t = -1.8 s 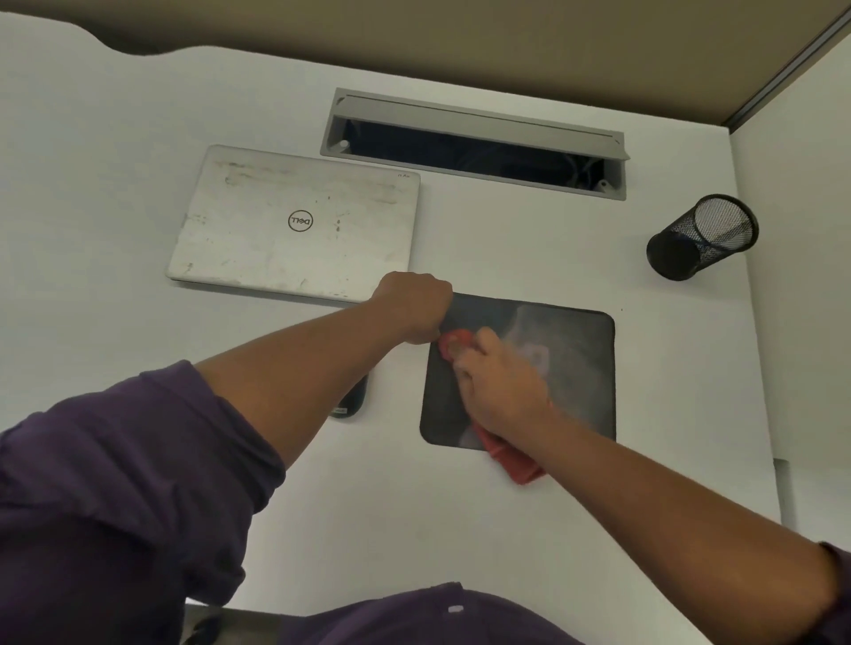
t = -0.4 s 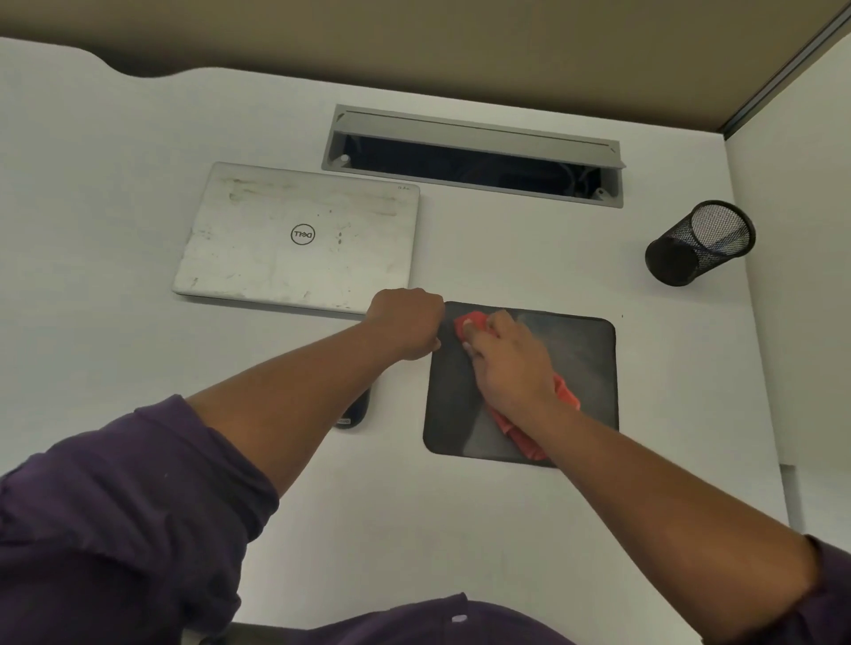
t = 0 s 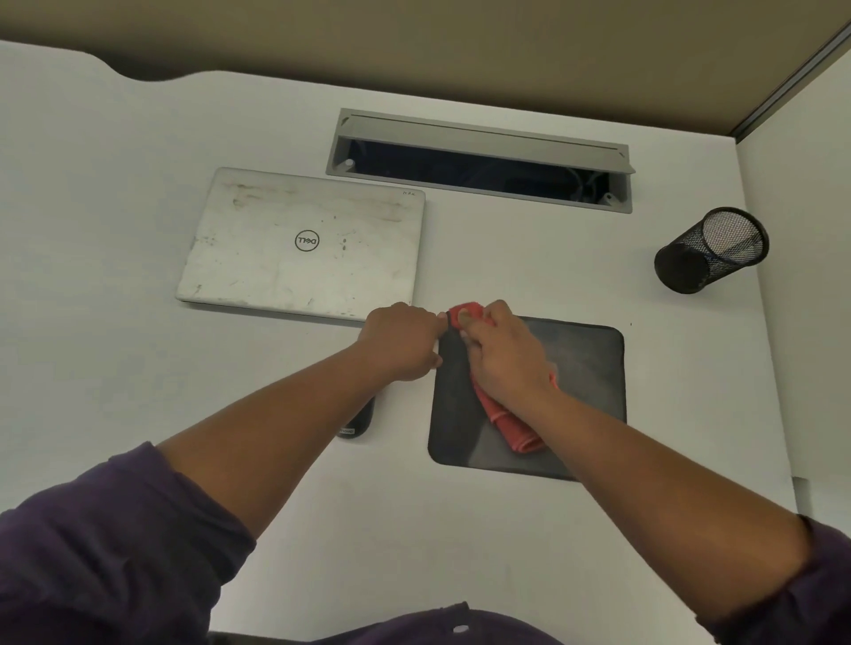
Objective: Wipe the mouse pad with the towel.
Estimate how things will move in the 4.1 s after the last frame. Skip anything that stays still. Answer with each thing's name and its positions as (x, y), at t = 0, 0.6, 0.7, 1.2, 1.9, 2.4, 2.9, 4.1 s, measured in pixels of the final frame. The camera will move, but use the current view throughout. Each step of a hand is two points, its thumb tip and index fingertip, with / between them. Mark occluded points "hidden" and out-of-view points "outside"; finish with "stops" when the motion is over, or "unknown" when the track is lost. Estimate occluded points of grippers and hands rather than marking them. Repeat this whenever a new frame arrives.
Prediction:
red towel: (505, 388) (550, 390) (536, 404) (521, 391) (504, 443) (514, 458) (517, 449) (492, 419)
left hand: (441, 350)/(440, 323) (442, 372)/(429, 339) (442, 373)/(428, 341) (431, 343)/(433, 328) (416, 330)/(429, 334) (415, 332)/(427, 336) (428, 335)/(428, 336) (429, 334)/(432, 328)
right hand: (467, 334)/(462, 323) (524, 327)/(523, 316) (514, 348)/(512, 335) (486, 335)/(481, 329) (443, 442)/(431, 439) (451, 456)/(437, 443) (463, 447)/(453, 442) (454, 368)/(445, 354)

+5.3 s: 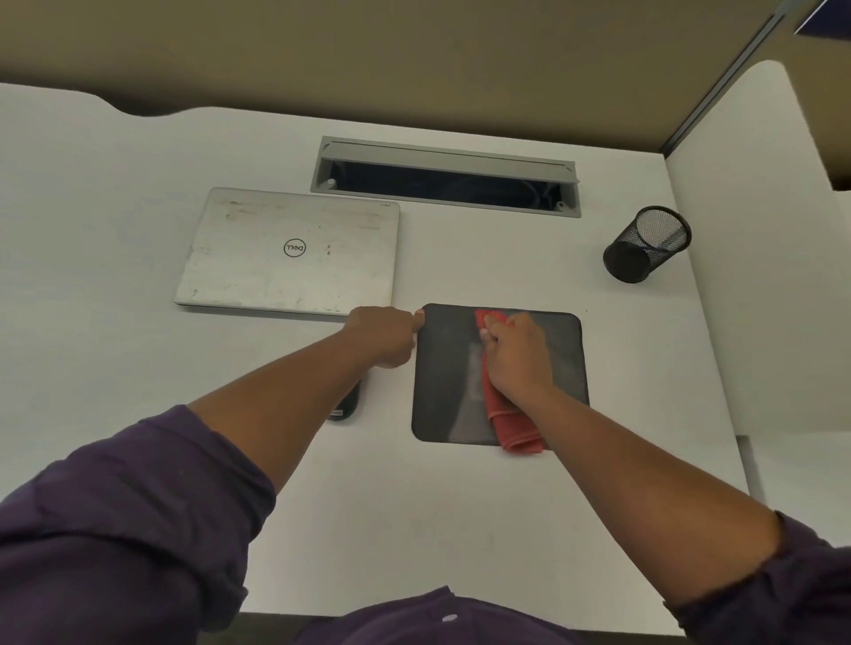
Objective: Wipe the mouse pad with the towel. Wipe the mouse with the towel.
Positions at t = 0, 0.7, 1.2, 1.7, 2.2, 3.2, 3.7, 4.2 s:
red towel: (507, 388) (457, 424) (513, 485) (607, 469) (653, 453) (680, 429) (598, 429) (405, 456)
left hand: (407, 331)/(424, 305) (397, 342)/(422, 307) (395, 348)/(419, 308) (540, 400)/(503, 424) (663, 432)/(654, 408) (685, 446)/(656, 401) (608, 412)/(578, 397) (382, 418)/(365, 401)
right hand: (485, 332)/(487, 324) (427, 386)/(408, 364) (470, 447)/(452, 432) (590, 409)/(584, 379) (687, 404)/(704, 372) (702, 408)/(724, 373) (619, 400)/(626, 363) (387, 424)/(399, 395)

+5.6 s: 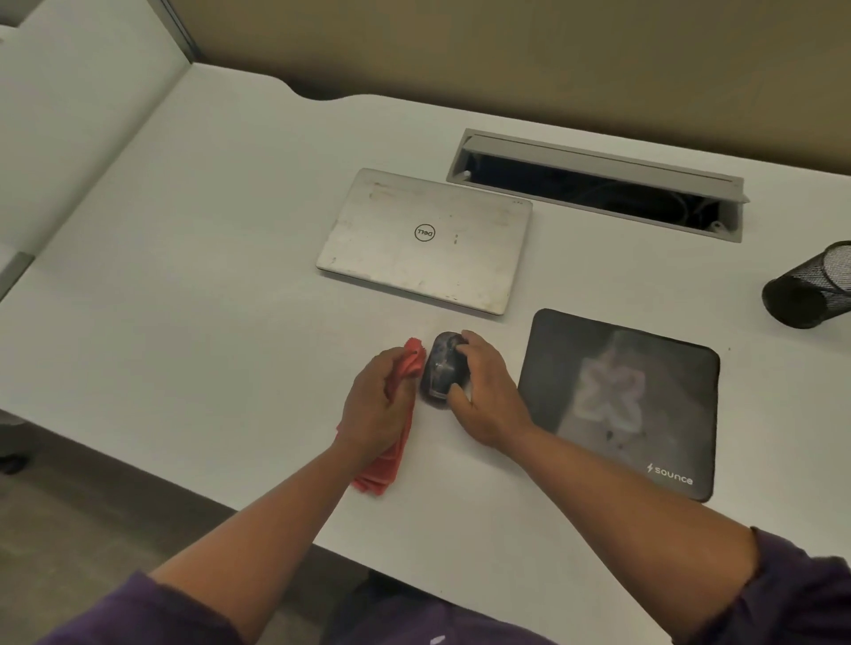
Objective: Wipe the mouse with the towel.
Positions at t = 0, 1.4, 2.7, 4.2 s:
red towel: (387, 420) (400, 436) (412, 434) (405, 455)
left hand: (405, 379)/(411, 349) (446, 385)/(426, 376) (437, 360)/(421, 377) (388, 395)/(381, 389)
right hand: (456, 386)/(457, 349) (460, 368)/(457, 358) stops

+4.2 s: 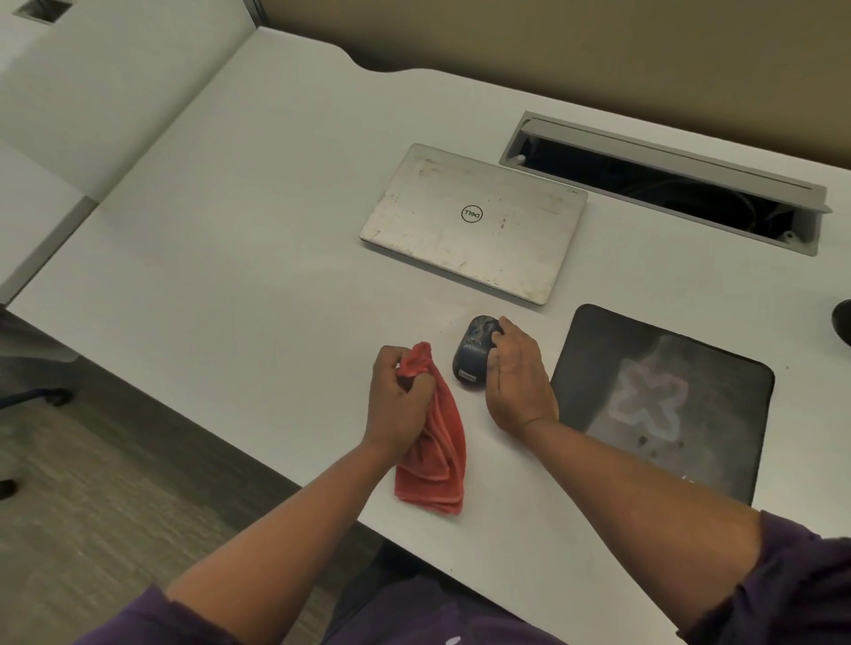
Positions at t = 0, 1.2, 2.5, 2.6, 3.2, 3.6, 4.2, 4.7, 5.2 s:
red towel: (431, 432) (409, 365) (408, 364) (407, 365) (412, 361) (413, 352) stops
left hand: (420, 371)/(414, 364) (474, 375)/(468, 352) (478, 399)/(444, 362) (471, 395)/(443, 360) (477, 377)/(462, 350) (471, 335)/(458, 338) (474, 364)/(475, 340) (473, 344)/(474, 332) (469, 358)/(478, 349)

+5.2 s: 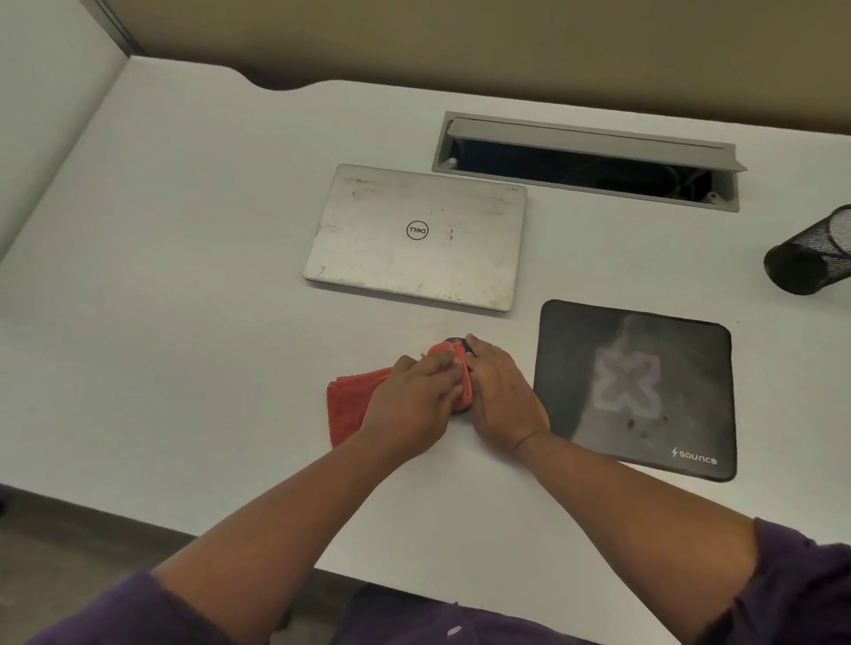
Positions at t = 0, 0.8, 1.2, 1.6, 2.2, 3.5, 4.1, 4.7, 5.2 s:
red towel: (395, 394) (391, 384) (393, 386) (396, 387) (394, 394) (405, 394) (405, 399) (400, 399) (399, 347)
left hand: (450, 385)/(456, 372) (443, 368)/(451, 368) (445, 374)/(454, 372) (446, 353)/(451, 341) (452, 351)/(461, 345) (467, 342)/(460, 349) (446, 328)/(444, 333) (449, 334)/(445, 342) (472, 340)/(470, 344)
right hand: (466, 382)/(464, 351) (471, 378)/(467, 357) (470, 380)/(466, 358) (471, 375)/(467, 352) (472, 374)/(470, 363) (446, 393)/(473, 374) (447, 392)/(472, 370) stops

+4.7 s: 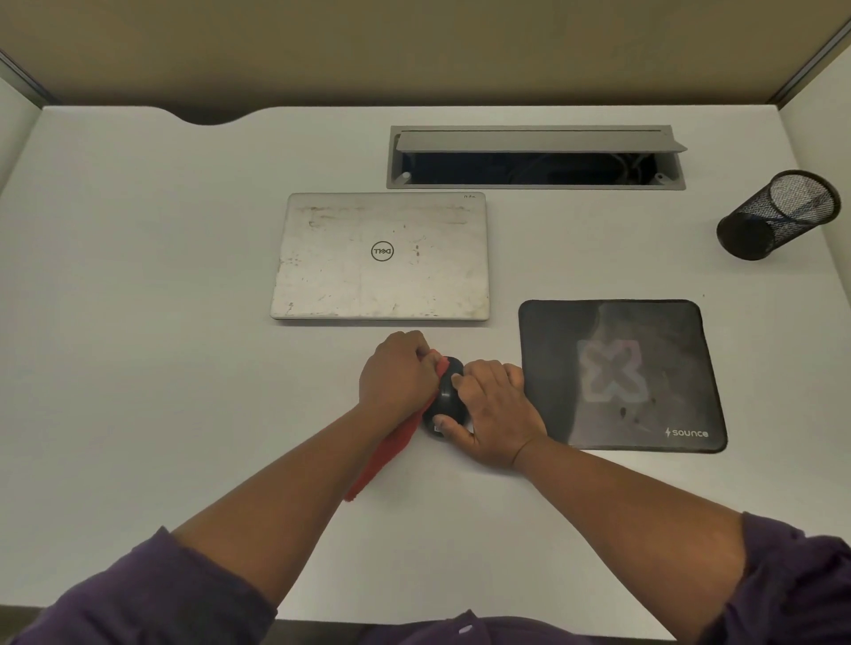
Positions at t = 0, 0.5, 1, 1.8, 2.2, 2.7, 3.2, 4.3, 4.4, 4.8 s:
red towel: (394, 428) (383, 376) (387, 377) (375, 417) (377, 415) (373, 398) (383, 378) (377, 421) (376, 434) (374, 440)
left hand: (432, 353)/(429, 362) (456, 355)/(455, 361) (453, 345)/(452, 351) (435, 362)/(432, 371) (429, 350)/(429, 360) (424, 344)/(427, 355) (451, 350)/(453, 356) (423, 356)/(421, 367) (425, 367)/(423, 375) (441, 386)/(442, 394)

